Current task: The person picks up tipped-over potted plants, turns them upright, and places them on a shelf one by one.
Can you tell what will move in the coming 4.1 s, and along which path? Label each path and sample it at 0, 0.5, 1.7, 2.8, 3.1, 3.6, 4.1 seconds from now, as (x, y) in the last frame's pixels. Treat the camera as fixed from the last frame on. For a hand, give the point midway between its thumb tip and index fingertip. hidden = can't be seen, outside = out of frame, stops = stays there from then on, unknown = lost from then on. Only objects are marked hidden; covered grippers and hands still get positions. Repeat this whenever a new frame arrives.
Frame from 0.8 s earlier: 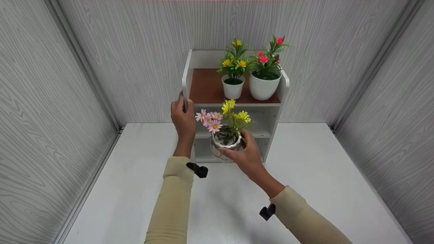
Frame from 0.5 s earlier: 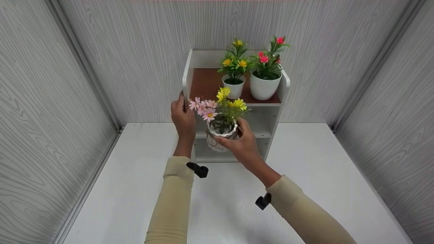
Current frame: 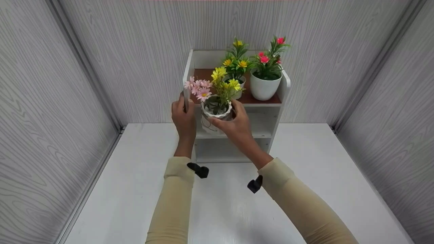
white patterned pot with pink and yellow flowers: (216, 108) (210, 99) (207, 89) (208, 85) (208, 84) stops
right hand: (215, 105) (210, 95) (206, 84) (208, 80) (208, 77) stops

